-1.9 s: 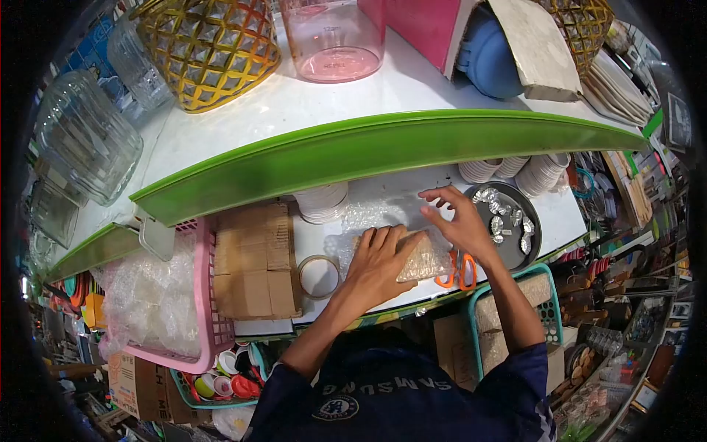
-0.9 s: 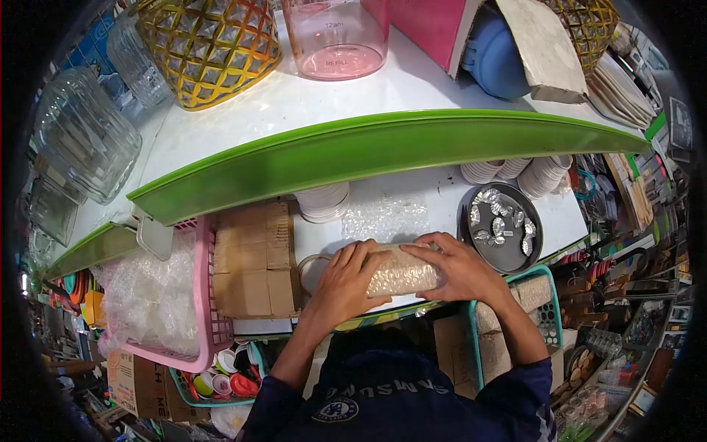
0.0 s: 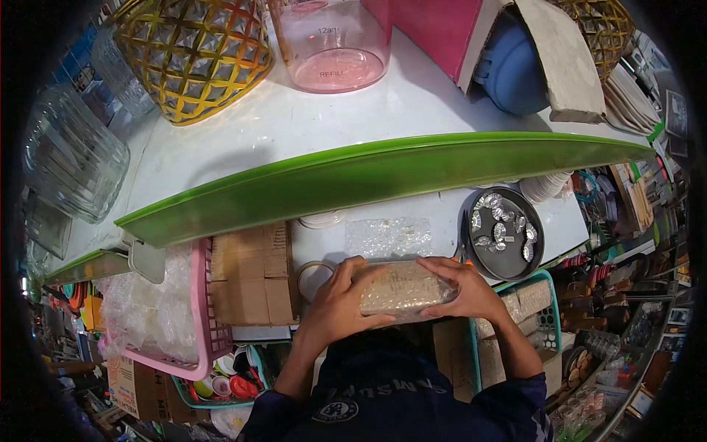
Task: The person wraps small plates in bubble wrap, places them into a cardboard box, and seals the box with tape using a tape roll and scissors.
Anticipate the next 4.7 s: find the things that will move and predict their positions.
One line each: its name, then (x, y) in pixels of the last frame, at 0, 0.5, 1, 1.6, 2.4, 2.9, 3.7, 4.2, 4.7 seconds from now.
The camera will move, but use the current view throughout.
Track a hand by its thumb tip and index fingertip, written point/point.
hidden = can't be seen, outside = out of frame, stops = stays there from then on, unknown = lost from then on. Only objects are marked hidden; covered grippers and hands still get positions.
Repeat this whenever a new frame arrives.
bubble-wrapped cardboard box: (401, 290) (401, 282) (396, 270) (400, 260) (396, 260) (393, 263) (383, 250) (384, 275) (372, 322)
left hand: (390, 319)/(382, 268) (391, 300)/(370, 254) (389, 268)/(350, 241) (388, 252)/(351, 237) (388, 252)/(348, 243) (388, 251)/(350, 244) (395, 301)/(359, 264) (384, 303)/(355, 260) (371, 348)/(355, 291)
right hand: (424, 315)/(418, 260) (421, 296)/(420, 247) (418, 264)/(423, 245) (422, 243)/(437, 229) (394, 232)/(390, 228) (402, 289)/(385, 239) (392, 248)/(393, 220) (405, 276)/(398, 251) (390, 334)/(397, 297)

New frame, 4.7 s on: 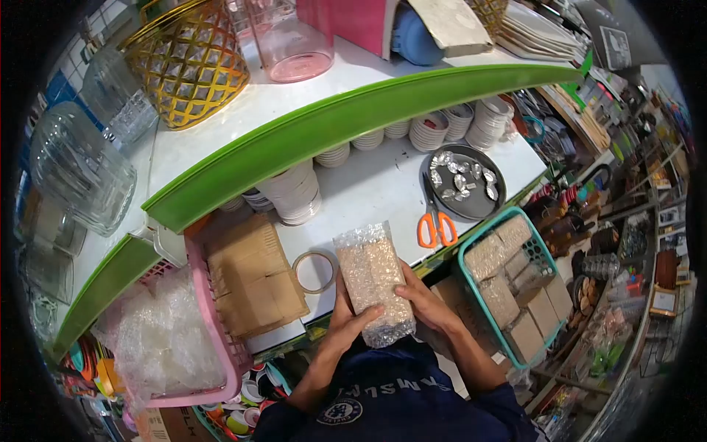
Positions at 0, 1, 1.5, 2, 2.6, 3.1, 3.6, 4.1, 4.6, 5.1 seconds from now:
bubble-wrapped cardboard box: (373, 284) (461, 320) (536, 266) (525, 265) (526, 266) (512, 277) (514, 280) stops
left hand: (380, 306)/(350, 264) (456, 351)/(438, 298) (527, 292)/(514, 265) (507, 294)/(496, 264) (498, 266)/(498, 238) (488, 272)/(497, 237) (486, 273)/(495, 240) (504, 289)/(504, 260) (503, 288)/(502, 257) unknown
right hand: (393, 286)/(388, 258) (465, 351)/(478, 301) (542, 293)/(548, 249) (537, 277)/(524, 253) (539, 278)/(522, 258) (526, 286)/(513, 267) (528, 288)/(509, 272) (515, 278)/(512, 258) (516, 276)/(507, 259) (507, 243)/(508, 249)

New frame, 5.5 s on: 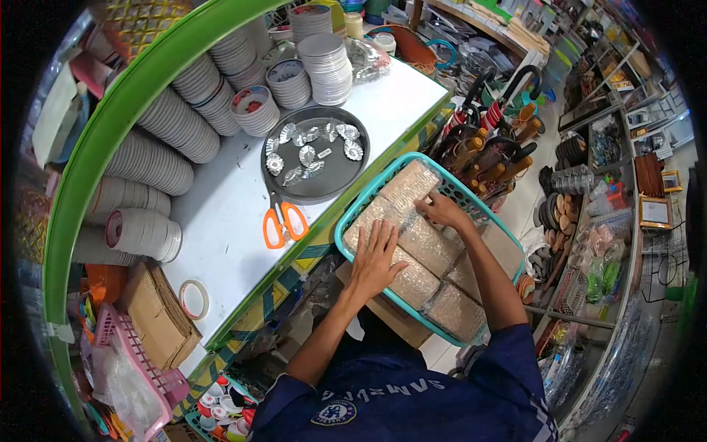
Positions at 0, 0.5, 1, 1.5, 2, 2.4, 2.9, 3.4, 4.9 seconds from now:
small brown folding cardboard box: (161, 315) (161, 315) (161, 315) (161, 315) (174, 322) (224, 287) (224, 278) (216, 272) (198, 273)
left hand: (405, 262)/(393, 226) (315, 300)/(314, 284) (202, 348)/(196, 337) (195, 355)/(190, 342) (195, 357)/(205, 353) (229, 341)/(228, 333) (205, 307)/(191, 293) (220, 309)/(184, 298) (188, 313)/(182, 286)
right hand: (412, 201)/(422, 197) (340, 239)/(347, 236) (198, 326)/(196, 320) (179, 333)/(178, 313) (195, 342)/(190, 330) (242, 263)/(243, 248) (252, 271)/(255, 251) (235, 262)/(238, 243) (214, 285)/(206, 249)

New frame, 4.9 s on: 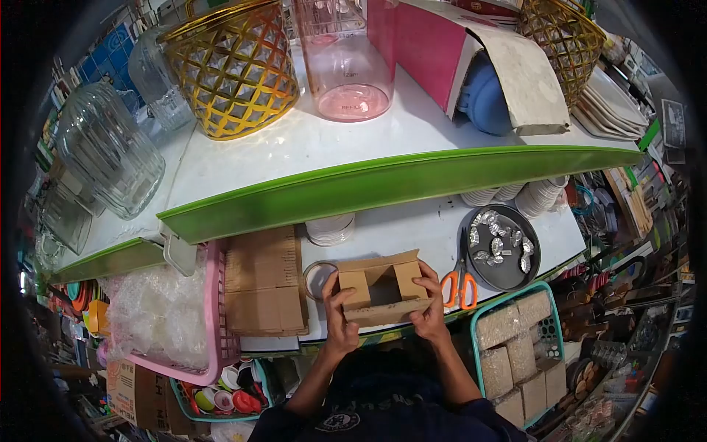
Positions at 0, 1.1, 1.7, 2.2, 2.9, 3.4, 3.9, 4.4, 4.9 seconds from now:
small brown folding cardboard box: (381, 290) (394, 282) (399, 279) stops
roll of clear tape: (320, 281) (320, 281) (320, 281) (323, 284) (329, 293) (358, 311) (346, 317) (343, 320) (333, 324)
left hand: (355, 322)/(351, 288) (363, 291)/(363, 275) (353, 288)/(350, 266) (336, 310)/(341, 280) (336, 318)/(320, 299) (372, 349)/(360, 346) (377, 340)/(367, 341) (374, 355)/(360, 342) (360, 349)/(348, 351)
right hand: (410, 315)/(414, 278) (422, 294)/(427, 265) (432, 283)/(433, 261) (426, 280)/(433, 255) (432, 301)/(436, 283) (370, 343)/(361, 322) (370, 342)/(363, 334) (366, 349)/(359, 340) (362, 336)/(360, 324)

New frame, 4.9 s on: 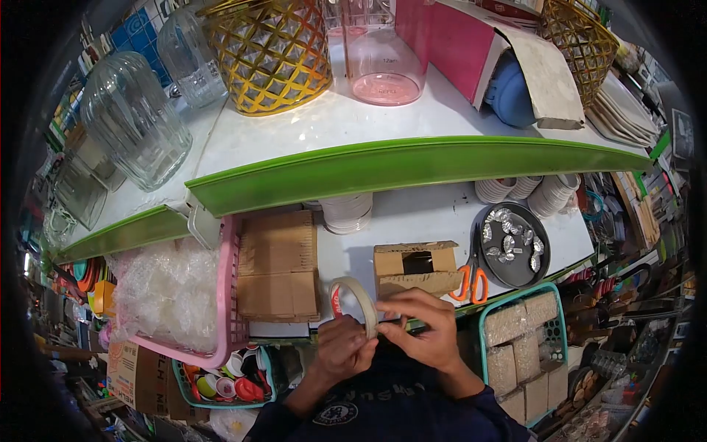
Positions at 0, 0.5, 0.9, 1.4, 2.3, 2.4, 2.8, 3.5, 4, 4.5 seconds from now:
roll of clear tape: (352, 306) (356, 305) (357, 311) (356, 310) (366, 321) (368, 321) (339, 319) (340, 316) (344, 311) (337, 314)
orange-handled scissors: (472, 273) (472, 273) (472, 273) (472, 273) (472, 273) (472, 273) (472, 270) (475, 278) (470, 338) (406, 334)
left hand: (376, 335)/(366, 334) (377, 333)/(368, 332) (354, 337)/(336, 295) (363, 323)/(335, 286) (360, 323)/(351, 297) (358, 325)/(360, 316) (333, 317)/(336, 318) (331, 313)/(334, 313) (332, 305)/(339, 309) (326, 309)/(332, 311)
right hand: (380, 321)/(379, 309) (385, 312)/(391, 306) (379, 309)/(380, 306) (369, 322)/(371, 312) (374, 336)/(370, 322) (383, 334)/(381, 324) (472, 289)/(477, 282) (481, 296)/(481, 276) (460, 371)/(463, 331) (423, 354)/(410, 319)

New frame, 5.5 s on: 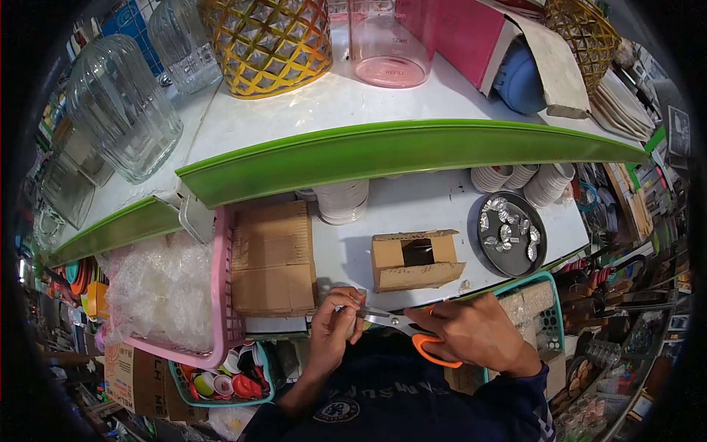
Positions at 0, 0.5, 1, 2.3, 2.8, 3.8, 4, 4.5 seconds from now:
roll of clear tape: (353, 311) (348, 304) (343, 280) (347, 274) stops
orange-handled scissors: (411, 328) (420, 318) (484, 281) (463, 261) stops
left hand: (351, 307)/(355, 308) (351, 312)/(353, 297) (389, 325)/(367, 284) (396, 315)/(346, 258) (413, 317)/(369, 261) (382, 269)/(384, 249) stops
right hand: (430, 348)/(419, 315) (441, 340)/(428, 304) (478, 296)/(494, 257) (483, 263)/(486, 258) (416, 308)/(419, 294) (448, 261)/(462, 237) stops

